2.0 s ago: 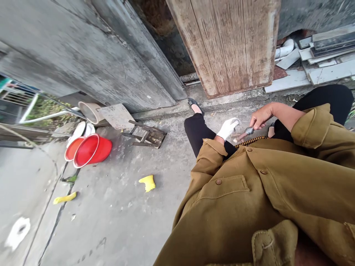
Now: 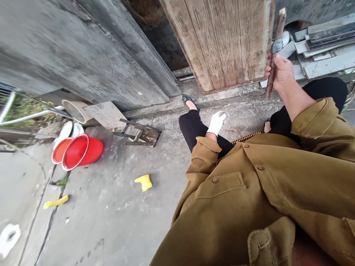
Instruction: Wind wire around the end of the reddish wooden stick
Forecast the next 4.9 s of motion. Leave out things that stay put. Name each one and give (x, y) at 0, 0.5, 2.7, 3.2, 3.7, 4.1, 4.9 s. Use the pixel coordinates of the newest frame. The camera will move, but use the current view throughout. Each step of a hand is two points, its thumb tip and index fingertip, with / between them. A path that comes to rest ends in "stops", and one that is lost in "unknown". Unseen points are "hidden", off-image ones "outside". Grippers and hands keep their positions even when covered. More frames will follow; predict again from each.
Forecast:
reddish wooden stick wound with wire: (276, 54) (267, 44) outside (336, 10) outside outside (268, 101)
left hand: (229, 114)/(228, 117) (237, 106)/(238, 107) (230, 109)/(229, 104) (209, 106)/(212, 109) (197, 104)/(203, 117) (239, 102)/(240, 90) (246, 95)/(246, 101)
right hand: (273, 53)/(272, 57) (267, 51)/(262, 55) outside outside/(329, 12) unknown

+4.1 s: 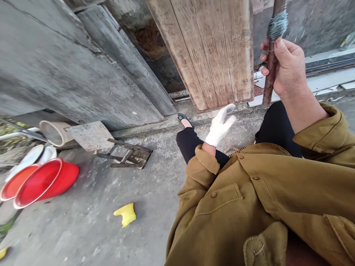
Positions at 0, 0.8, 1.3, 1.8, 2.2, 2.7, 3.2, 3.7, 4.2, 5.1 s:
reddish wooden stick wound with wire: (275, 43) (258, 115) (243, 69) (251, 95) (225, 74) (226, 69) (233, 78) (230, 81) (232, 78) (241, 72)
left hand: (234, 117)/(234, 107) (240, 110)/(240, 115) (234, 115)/(239, 118) (228, 111)/(228, 111) (217, 91)/(223, 97) (221, 94)/(222, 95) (215, 88)/(216, 89) (214, 89)/(217, 88) (214, 88)/(213, 84) (195, 85)/(195, 87)
right hand: (275, 37)/(267, 45) (265, 116)/(261, 108) (237, 75)/(242, 76) (250, 104)/(254, 103) (225, 78)/(220, 81) (225, 69)/(221, 71) (224, 81)/(228, 79) (222, 82)/(225, 78) (225, 78)/(227, 76) (233, 70)/(238, 71)

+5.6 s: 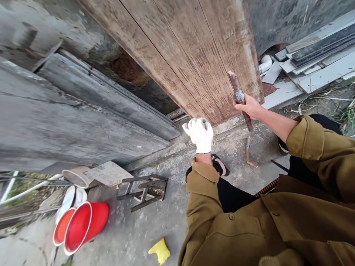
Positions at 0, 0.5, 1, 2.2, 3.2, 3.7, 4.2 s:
reddish wooden stick wound with wire: (241, 100) (236, 106) (236, 104) (245, 111) (246, 102) (247, 99) (240, 102)
left hand: (206, 123)/(206, 122) (230, 121)/(231, 120) (230, 120)/(233, 122) (216, 118)/(219, 130) (212, 119)/(214, 124) (223, 136)/(230, 129) (240, 133)/(246, 128)
right hand: (232, 108)/(234, 99) (230, 116)/(230, 109) (230, 114)/(230, 108) (234, 111)/(238, 107) (236, 103)/(243, 99) (238, 102)/(244, 96) (234, 110)/(236, 104)

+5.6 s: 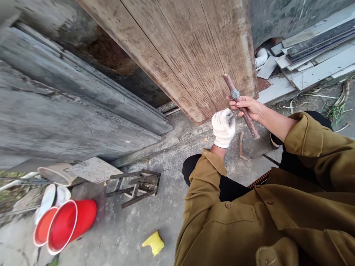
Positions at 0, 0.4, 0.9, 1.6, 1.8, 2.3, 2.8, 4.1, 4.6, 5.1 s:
left hand: (232, 116)/(230, 110) (231, 120)/(232, 114) (228, 117)/(231, 119) (229, 120)/(229, 119) (226, 120)/(227, 118) (225, 120)/(225, 116) (217, 118)/(217, 115) (227, 122)/(230, 120) (229, 121)/(229, 122) (227, 120)/(227, 123)
right hand: (236, 107)/(231, 100) (238, 109)/(232, 98) (235, 116)/(230, 103) (233, 116)/(230, 104) (233, 116)/(230, 103) (231, 114)/(232, 104) (229, 111)/(233, 103) (228, 116)/(230, 107) stops

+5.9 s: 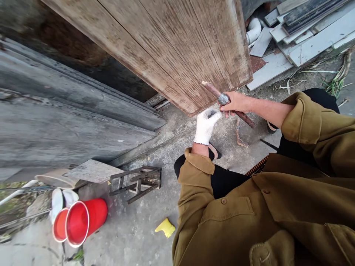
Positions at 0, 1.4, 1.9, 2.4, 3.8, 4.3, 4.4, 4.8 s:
left hand: (223, 112)/(219, 114) (221, 111)/(218, 106) (222, 110)/(224, 113) (221, 114)/(221, 115) (226, 121)/(224, 122) (221, 113)/(222, 117) (222, 115)/(223, 117) (222, 113)/(224, 115)
right hand: (217, 113)/(221, 105) (218, 111)/(222, 103) (223, 112)/(218, 104) (220, 112)/(218, 105) (221, 116)/(221, 107) (225, 113)/(223, 104) (226, 112)/(223, 105) (223, 113)/(221, 104)

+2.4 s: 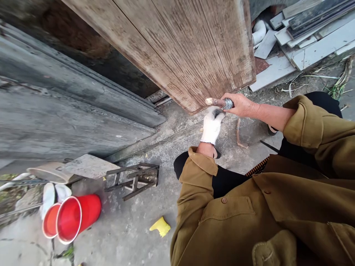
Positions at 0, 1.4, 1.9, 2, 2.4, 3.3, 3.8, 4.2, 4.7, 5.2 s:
reddish wooden stick wound with wire: (229, 104) (230, 105) (233, 102) (232, 104) (231, 104) (236, 98) (229, 104) (231, 101) (238, 111) (237, 115)
left hand: (224, 112)/(224, 114) (229, 121)/(227, 122) (224, 112)/(225, 116) (226, 114)/(226, 116) (226, 112)/(227, 114) (228, 121)/(228, 120) (232, 116)/(230, 117) unknown
right hand: (224, 111)/(222, 104) (224, 115)/(225, 106) (228, 112)/(227, 103) (230, 112)/(226, 104) (226, 112)/(225, 102) (225, 107)/(229, 96) (228, 112)/(224, 103) (229, 110)/(225, 102) (227, 119)/(228, 111) (227, 122)/(227, 117)

